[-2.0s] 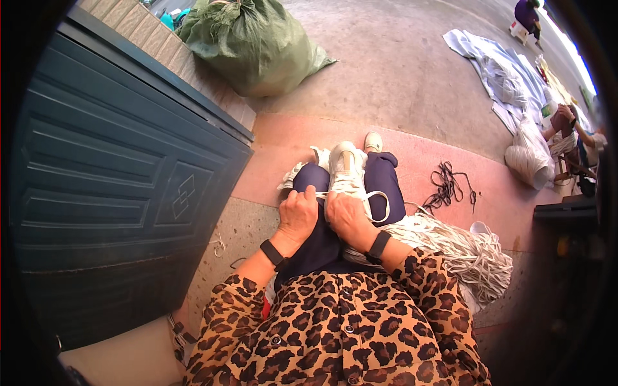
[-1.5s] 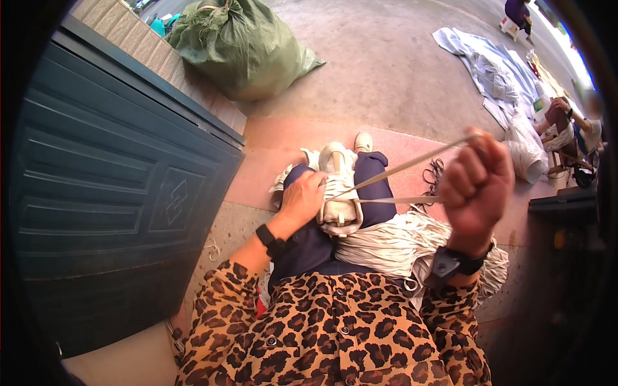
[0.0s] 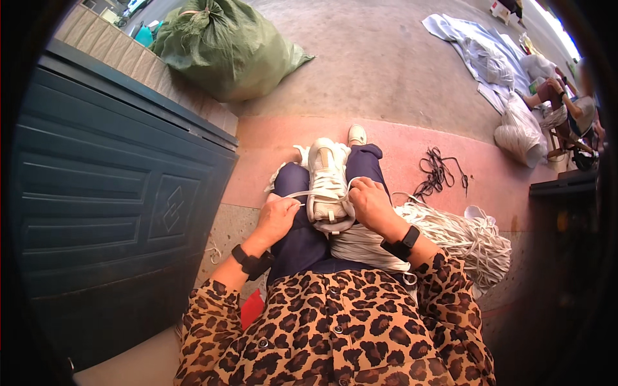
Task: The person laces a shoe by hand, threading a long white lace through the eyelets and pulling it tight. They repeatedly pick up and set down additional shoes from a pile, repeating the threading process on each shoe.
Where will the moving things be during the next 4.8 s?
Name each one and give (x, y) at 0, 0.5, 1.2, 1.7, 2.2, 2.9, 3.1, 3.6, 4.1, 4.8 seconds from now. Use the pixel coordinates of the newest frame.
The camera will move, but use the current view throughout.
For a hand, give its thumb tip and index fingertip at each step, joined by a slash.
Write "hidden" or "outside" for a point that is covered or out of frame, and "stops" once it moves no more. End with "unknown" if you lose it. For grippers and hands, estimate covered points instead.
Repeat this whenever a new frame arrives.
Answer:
white sneaker upper: hidden hidden hidden hidden hidden hidden hidden (232, 216) (251, 155) (251, 171)
long white shoelace: hidden hidden hidden hidden hidden hidden hidden (389, 219) (383, 221) (402, 192)
left hand: (296, 205)/(295, 203) (306, 203)/(303, 206) (313, 202)/(309, 205) (310, 209)/(311, 202) (323, 185)/(321, 185) (268, 258)/(268, 260) (293, 270)/(292, 279) (205, 214)/(209, 217) (274, 189)/(260, 169) (269, 190)/(264, 171)
right hand: (355, 202)/(354, 198) (352, 204)/(352, 201) (353, 202)/(354, 201) (357, 197)/(355, 195) (341, 183)/(342, 179) (404, 198)/(405, 197) (406, 210)/(407, 208) (383, 221)/(381, 219) (383, 223)/(383, 223) (439, 168)/(434, 173)

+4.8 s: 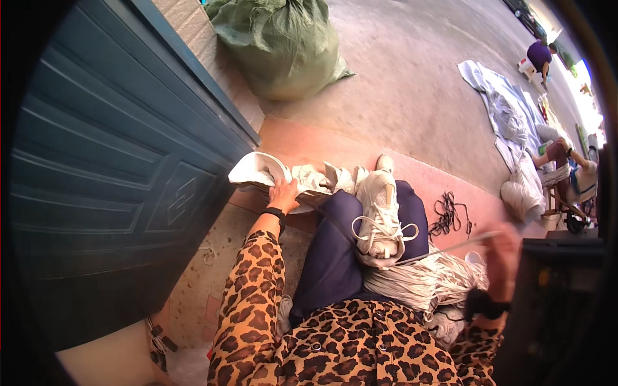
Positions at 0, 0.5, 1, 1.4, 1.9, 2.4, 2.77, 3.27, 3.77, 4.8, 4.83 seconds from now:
white sneaker upper: (280, 179) (309, 162) (381, 204) (373, 205) (349, 214) (333, 234) (397, 231) (387, 241) (381, 219) (388, 220) (388, 220)
white sneaker upper: (253, 170) (252, 182) (292, 230) (277, 216) (304, 194) (299, 214) (322, 209) (301, 200) stops
long white shoelace: (459, 245) (549, 254) hidden hidden hidden hidden hidden (480, 210) (419, 239) (410, 246) (408, 248)
left hand: (296, 203)/(294, 181) (296, 182)/(276, 177) (357, 252)/(347, 225) (328, 208)/(323, 208) (340, 153)/(340, 147) (325, 186)/(325, 188) (347, 203)/(347, 189) (367, 238)/(351, 241) (369, 235)/(355, 232) (385, 243)/(377, 235) (388, 245)/(382, 240)

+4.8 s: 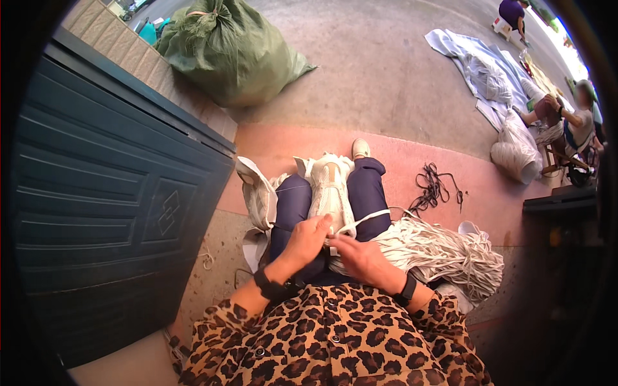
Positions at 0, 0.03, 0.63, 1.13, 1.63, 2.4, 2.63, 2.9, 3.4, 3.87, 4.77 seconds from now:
long white shoelace: (362, 221) (360, 224) (367, 222) (396, 212) (423, 176) (335, 191) (331, 190) (330, 188) (331, 192) (292, 193) (346, 188)
left hand: (332, 222)/(324, 214) (335, 223)/(331, 219) (327, 253)/(330, 247) (326, 262)/(329, 255) (318, 197)/(315, 193) (329, 198)/(322, 191) (326, 197)/(320, 191) (322, 193)/(323, 187) (327, 195)/(321, 190) (49, 190)/(49, 192) (311, 191)/(312, 192)
right hand: (344, 254)/(334, 240) (341, 257)/(331, 244) (419, 157)/(411, 160) (473, 131)/(463, 130) (436, 118)/(430, 112) (339, 189)/(341, 192) (336, 192)/(340, 200) (336, 192)/(340, 192) (339, 187)/(336, 182) (473, 194)/(469, 190) (395, 193)/(390, 189)

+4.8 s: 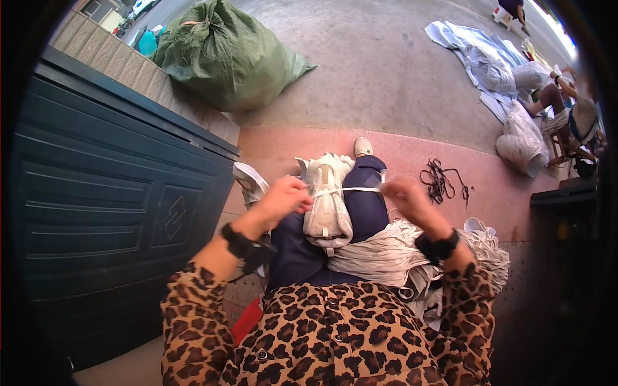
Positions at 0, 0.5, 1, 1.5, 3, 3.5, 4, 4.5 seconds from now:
long white shoelace: (340, 190) (336, 193) (336, 192) (334, 190) (315, 195) (319, 191) (320, 187) (330, 191)
left hand: (305, 194)/(307, 194) (335, 188)/(337, 188) (334, 188)/(337, 189) (325, 184)/(325, 179) (307, 202)/(309, 198) (309, 190)/(309, 192) stops
right hand: (390, 193)/(385, 190) (346, 193)/(346, 196) (343, 188)/(346, 188) (340, 189)/(346, 188) (322, 197)/(326, 189) (323, 195)/(330, 191) (324, 185)/(334, 186) (340, 166)/(336, 176)

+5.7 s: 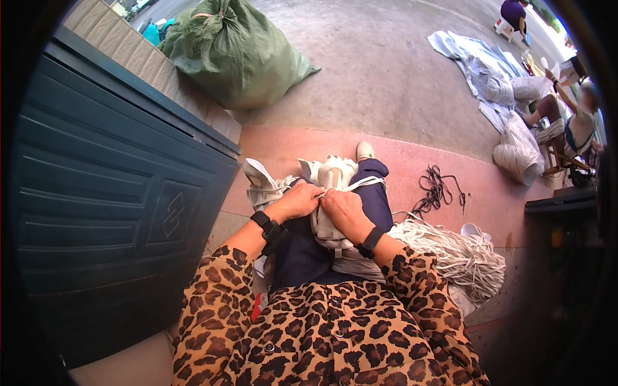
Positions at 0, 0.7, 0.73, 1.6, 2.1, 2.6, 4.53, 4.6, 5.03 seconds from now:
long white shoelace: (328, 191) (336, 192) (337, 191) (338, 192) (348, 193) (394, 208) hidden hidden hidden
left hand: (318, 199)/(323, 193) (336, 213)/(339, 207) (341, 217)/(344, 211) (344, 203)/(346, 208) (321, 190)/(320, 187) (332, 185)/(327, 184) (348, 185)/(349, 185) stops
right hand: (327, 201)/(332, 203) (350, 221)/(358, 225) (354, 215)/(360, 220) (352, 197)/(339, 194) (370, 176)/(358, 182) (471, 126)/(441, 123) unknown

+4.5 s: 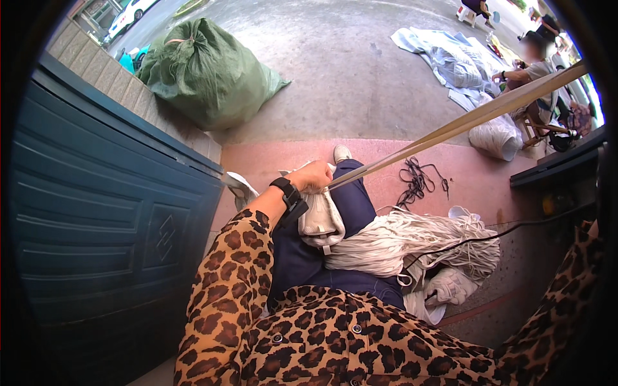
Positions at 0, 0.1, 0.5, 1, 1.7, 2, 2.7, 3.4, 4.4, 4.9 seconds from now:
long white shoelace: hidden hidden hidden (330, 181) (315, 195) (310, 197) (314, 196) (314, 196) (326, 185) (337, 181)
left hand: (327, 185)/(328, 185) (327, 185)/(328, 183) (328, 184)/(331, 182) (56, 186)/(54, 198) (299, 196)/(302, 201) (295, 203)/(297, 206) (298, 195)/(296, 196) (302, 199)/(296, 203) (315, 189)/(312, 187) (326, 175)/(323, 172)

